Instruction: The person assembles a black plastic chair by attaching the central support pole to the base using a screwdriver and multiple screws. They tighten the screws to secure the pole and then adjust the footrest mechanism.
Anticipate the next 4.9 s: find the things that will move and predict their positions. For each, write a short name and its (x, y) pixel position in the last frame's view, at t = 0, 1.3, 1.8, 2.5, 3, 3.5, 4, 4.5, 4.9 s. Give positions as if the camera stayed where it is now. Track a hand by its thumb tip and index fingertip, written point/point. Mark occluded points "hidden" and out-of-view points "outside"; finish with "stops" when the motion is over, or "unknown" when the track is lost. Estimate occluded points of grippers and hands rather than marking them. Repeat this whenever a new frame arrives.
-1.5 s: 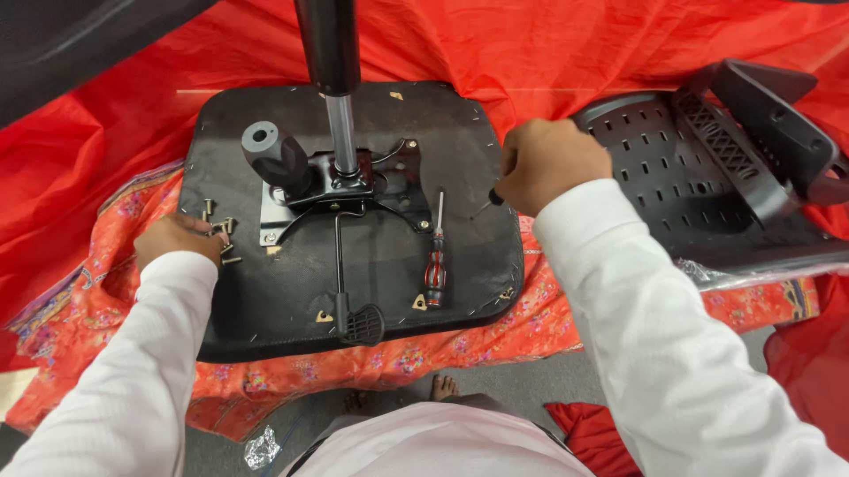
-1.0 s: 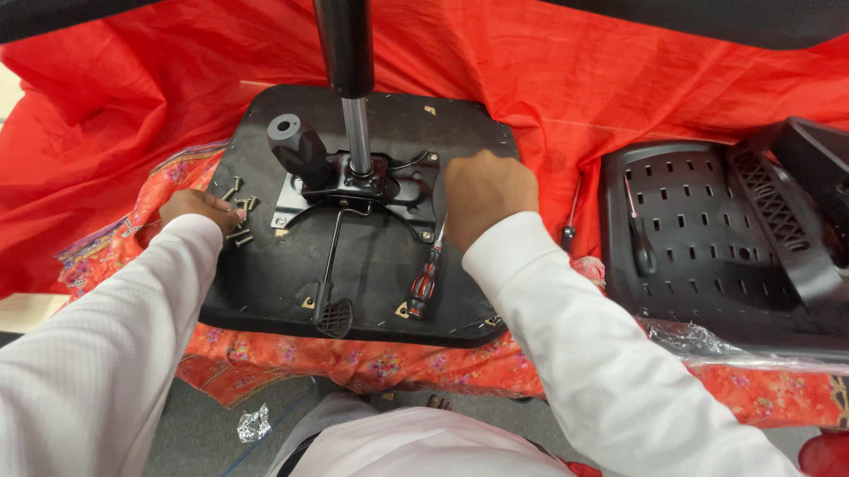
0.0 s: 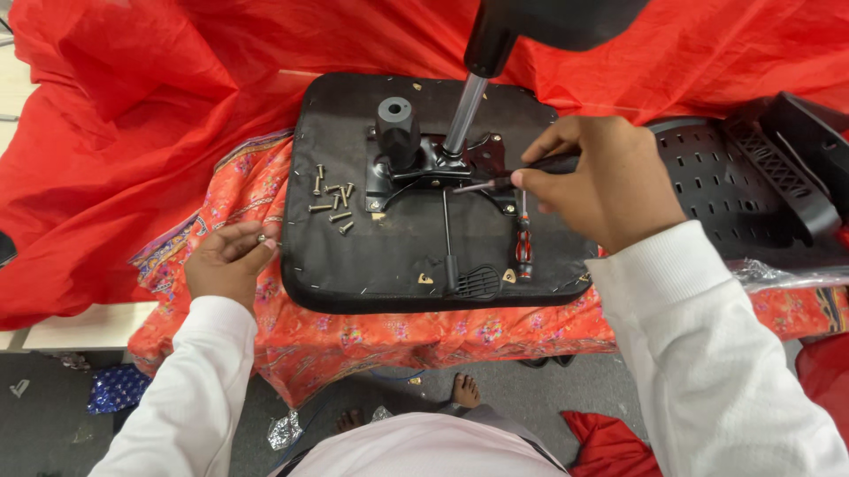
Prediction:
black-handled screwdriver: (511, 180) (507, 243) (534, 252) (495, 249) (486, 250) (471, 253) stops
metal screw: (263, 238) (376, 243) (446, 276) (440, 276) (444, 276) (444, 281) stops
left hand: (273, 243)/(262, 226) (381, 249)/(384, 235) (444, 283)/(450, 268) (442, 284)/(445, 267) (449, 285)/(449, 267) (453, 289)/(450, 273) (450, 288)/(452, 280) (448, 283)/(440, 278) (449, 286)/(445, 269)
right hand: (524, 178)/(535, 165) (513, 242)/(524, 229) (542, 253)/(552, 234) (497, 254)/(493, 234) (493, 248)/(483, 234) (481, 241)/(472, 229) (468, 252)/(464, 225) (482, 245)/(485, 203) (487, 240)/(472, 221)

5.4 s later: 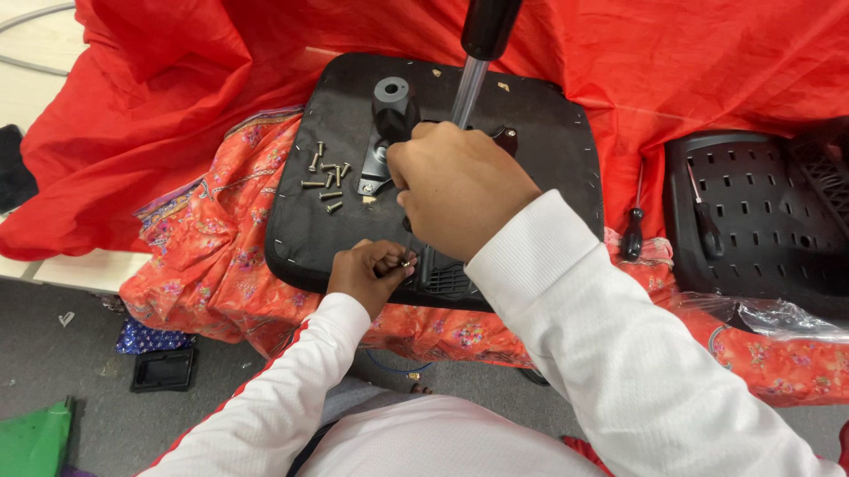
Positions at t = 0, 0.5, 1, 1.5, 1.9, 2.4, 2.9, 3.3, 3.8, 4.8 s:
black-handled screwdriver: (409, 224) hidden hidden hidden (399, 199) hidden hidden hidden hidden hidden
right hand: (413, 203)/(411, 193) (406, 208)/(431, 170) (377, 220)/(393, 178) (395, 214)/(402, 180) (387, 212)/(405, 171) (385, 202)/(399, 177) (384, 202)/(416, 186) (373, 210)/(404, 193) (373, 184)/(415, 179) (364, 227)/(381, 178)

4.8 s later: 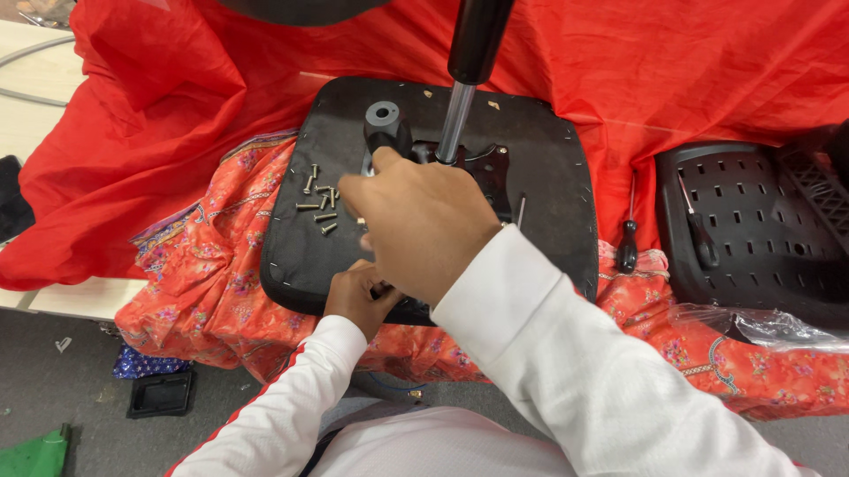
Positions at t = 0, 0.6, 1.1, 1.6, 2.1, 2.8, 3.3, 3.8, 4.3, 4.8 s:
right hand: (356, 251)/(372, 202) (355, 215)/(386, 201) (366, 220)/(400, 204) (370, 242)/(398, 215) (384, 239)/(400, 210) (372, 230)/(405, 206) (376, 246)/(390, 215) (373, 233)/(403, 220) (365, 240)/(407, 221) (364, 249)/(395, 217)

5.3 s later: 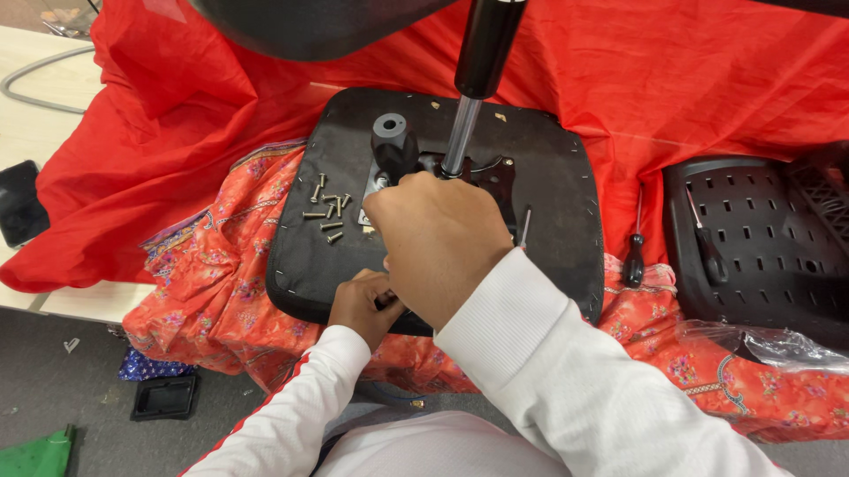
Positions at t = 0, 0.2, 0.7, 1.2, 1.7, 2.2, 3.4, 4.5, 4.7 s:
black-handled screwdriver: hidden hidden hidden hidden hidden hidden hidden (404, 227) (390, 241)
left hand: (409, 298)/(407, 287) (412, 300)/(405, 292) (409, 300)/(407, 287) (408, 298)/(407, 286) (404, 301)/(405, 290) (407, 300)/(407, 288) (411, 302)/(408, 289) (424, 256)/(403, 207) (410, 257)/(414, 229)
right hand: (378, 253)/(397, 225) (369, 242)/(408, 222) (372, 256)/(398, 227) (367, 255)/(392, 224) (378, 255)/(396, 234) (378, 253)/(400, 227) (364, 223)/(402, 225) (370, 213)/(417, 232) (443, 209)/(474, 237)

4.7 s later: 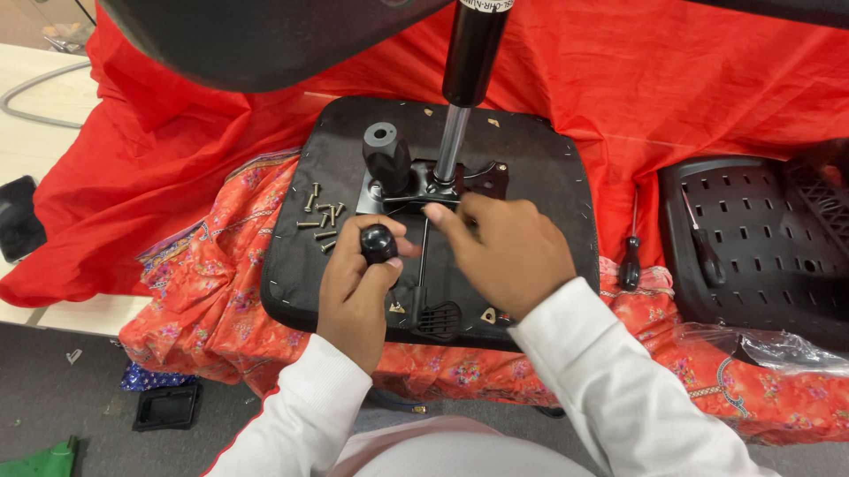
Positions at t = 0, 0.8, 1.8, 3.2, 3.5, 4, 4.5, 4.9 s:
black-handled screwdriver: (378, 248) (400, 249) (369, 249) (397, 264) (401, 245) (380, 253) (388, 218) (396, 248)
left hand: (398, 263)/(401, 235) (390, 177)/(404, 183) (401, 221)/(391, 217) (400, 247)/(396, 218) (385, 207)/(406, 202) (366, 188)/(371, 172) (418, 199)/(392, 179) (400, 195)/(401, 190)
right hand: (429, 214)/(462, 242) (502, 297)/(502, 270) (498, 304)/(500, 272) (510, 308)/(501, 273) stops

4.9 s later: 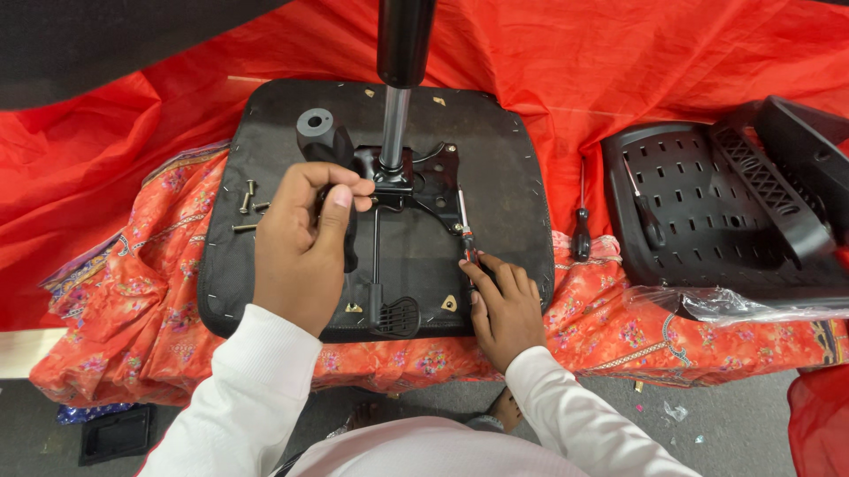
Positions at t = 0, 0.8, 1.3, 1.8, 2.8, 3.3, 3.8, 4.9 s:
black-handled screwdriver: (350, 249) (326, 238) (362, 257) (348, 235) (344, 266) (356, 249) (344, 229) (335, 273)
red and black screwdriver: (468, 241) (468, 241) (468, 241) (468, 241) (468, 241) (490, 222) (472, 215) (468, 213)
left hand: (349, 191)/(350, 185) (365, 212)/(330, 196) (355, 206)/(373, 223) (386, 224)/(347, 207) (327, 195)/(343, 192) (347, 187)/(368, 218) (372, 204)/(368, 216) (336, 216)/(354, 220)
right hand: (477, 296)/(466, 262) (476, 297)/(464, 263) (475, 297)/(464, 264) (472, 302)/(462, 267) (466, 294)/(466, 262) (494, 254)/(504, 247) (472, 260)/(480, 220) (472, 269)/(473, 229)

